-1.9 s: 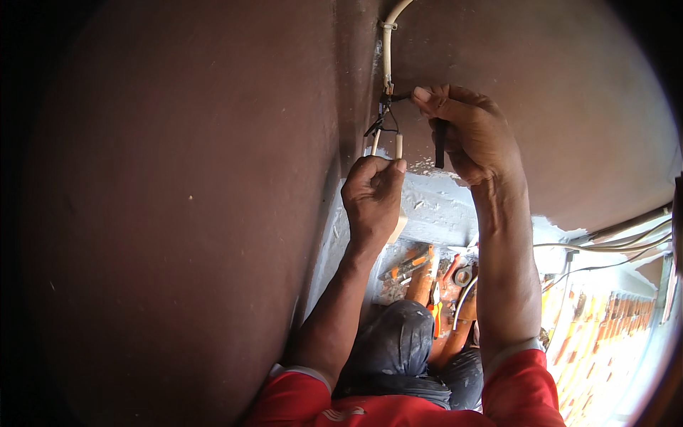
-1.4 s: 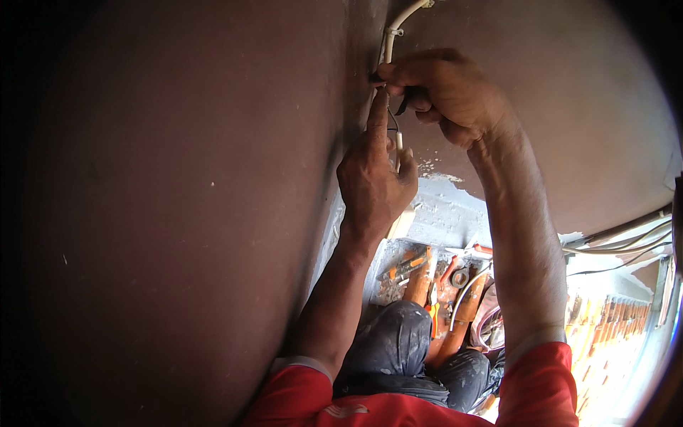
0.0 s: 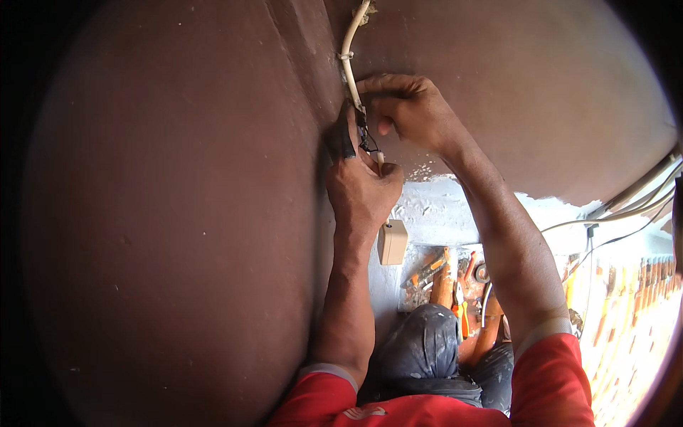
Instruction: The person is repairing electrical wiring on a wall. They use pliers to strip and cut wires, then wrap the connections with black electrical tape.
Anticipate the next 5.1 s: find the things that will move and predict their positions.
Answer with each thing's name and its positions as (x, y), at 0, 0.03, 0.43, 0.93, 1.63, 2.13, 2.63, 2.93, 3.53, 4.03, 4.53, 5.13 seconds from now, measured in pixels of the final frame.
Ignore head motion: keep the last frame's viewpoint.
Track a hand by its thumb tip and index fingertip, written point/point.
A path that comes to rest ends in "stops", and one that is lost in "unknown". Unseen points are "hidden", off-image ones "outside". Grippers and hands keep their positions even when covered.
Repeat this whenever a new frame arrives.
strip of black electrical tape: (347, 133) (347, 132) (346, 117) (359, 105) (372, 105) (378, 113) (367, 113) (360, 113) (344, 113) (363, 112) (366, 117) (378, 110)
beige junction box with short cable: (393, 242) (394, 241) (382, 245) (380, 244) (379, 244) (382, 239) (393, 243) (391, 242) (389, 240) (386, 238) (380, 240) (376, 239)
left hand: (384, 165)/(349, 107) (384, 165)/(349, 107) (382, 166)/(350, 103) (382, 167)/(353, 103) (383, 167)/(354, 104) (379, 168)/(353, 111) (370, 162)/(361, 135) (369, 170)/(364, 137) (372, 176)/(343, 127) (381, 167)/(350, 112) (379, 168)/(349, 113) (381, 170)/(355, 111)
right hand: (375, 102)/(357, 93) (373, 103)/(355, 93) (380, 105)/(354, 94) (380, 110)/(370, 100) (381, 112)/(378, 100) (392, 120)/(397, 116) (350, 133)/(356, 128) (333, 145)/(338, 138) (336, 148)/(346, 138) (379, 115)/(369, 102) (383, 124)/(378, 117) (409, 121)/(408, 105)

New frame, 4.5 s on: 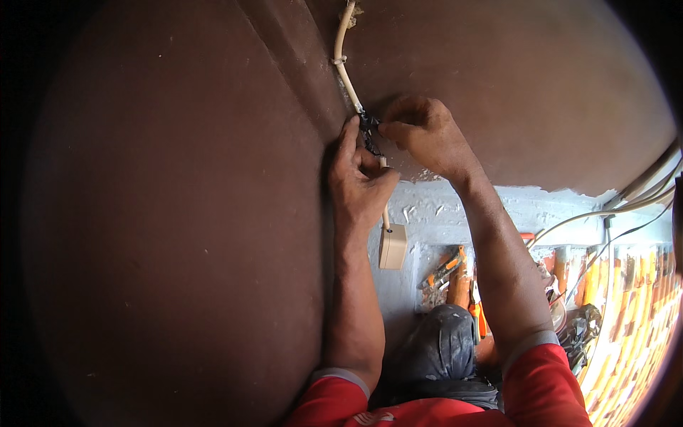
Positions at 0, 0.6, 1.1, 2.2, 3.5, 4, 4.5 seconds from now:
beige junction box with short cable: (393, 247) (389, 246) hidden (418, 239) (400, 246) (401, 242) (402, 240)
left hand: (389, 173)/(355, 120) (391, 175)/(361, 117) (402, 171)/(361, 134) (399, 178)/(358, 121) (393, 183)/(359, 127) stops
right hand: (389, 129)/(385, 122) (415, 125)/(413, 108) (363, 159)/(358, 150) (390, 130)/(374, 121) (385, 130)/(386, 131) (390, 120)/(397, 122) (396, 122)/(399, 121)

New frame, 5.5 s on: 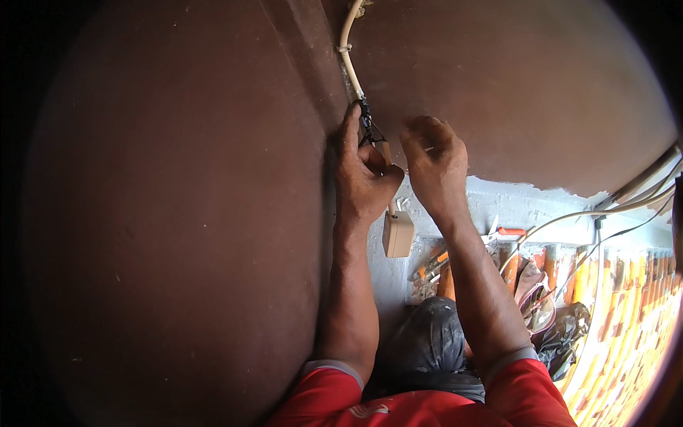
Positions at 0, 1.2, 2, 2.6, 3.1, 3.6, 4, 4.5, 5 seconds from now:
beige junction box with short cable: (398, 234) (408, 222) (407, 222) (445, 216) (409, 211) (429, 219) stops
long white cable: (528, 235) (528, 235) (528, 235) (528, 235) (528, 235) (528, 235) (531, 240) (496, 192) (508, 184)
left hand: (395, 169)/(356, 109) (384, 162)/(360, 112) (377, 147)/(363, 108) (363, 157)/(345, 134) (425, 176)/(391, 167) (487, 275)/(482, 266) (527, 268)/(535, 274) (494, 225)/(504, 230) (484, 234)/(482, 234)
right hand: (407, 132)/(411, 120) (386, 102)/(380, 106) (380, 122)/(377, 108) (386, 241)/(396, 218) (517, 329)/(515, 329) (496, 311)/(499, 312) (511, 312)/(506, 320) (508, 343)/(507, 340) (532, 307)/(531, 312)

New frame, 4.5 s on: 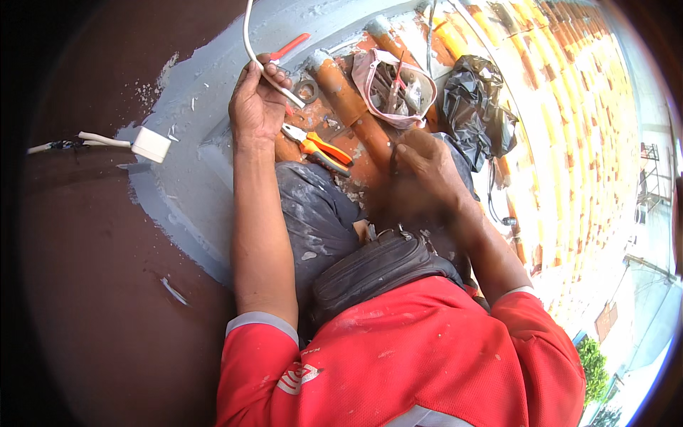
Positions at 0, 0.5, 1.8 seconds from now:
long white cable: (246, 34) (268, 16) (318, 12)
left hand: (254, 62)/(270, 55) (275, 75)/(280, 76) (237, 82)/(245, 80)
right hand: (399, 148)/(399, 146) (401, 93)/(409, 99) (616, 294)/(611, 279)

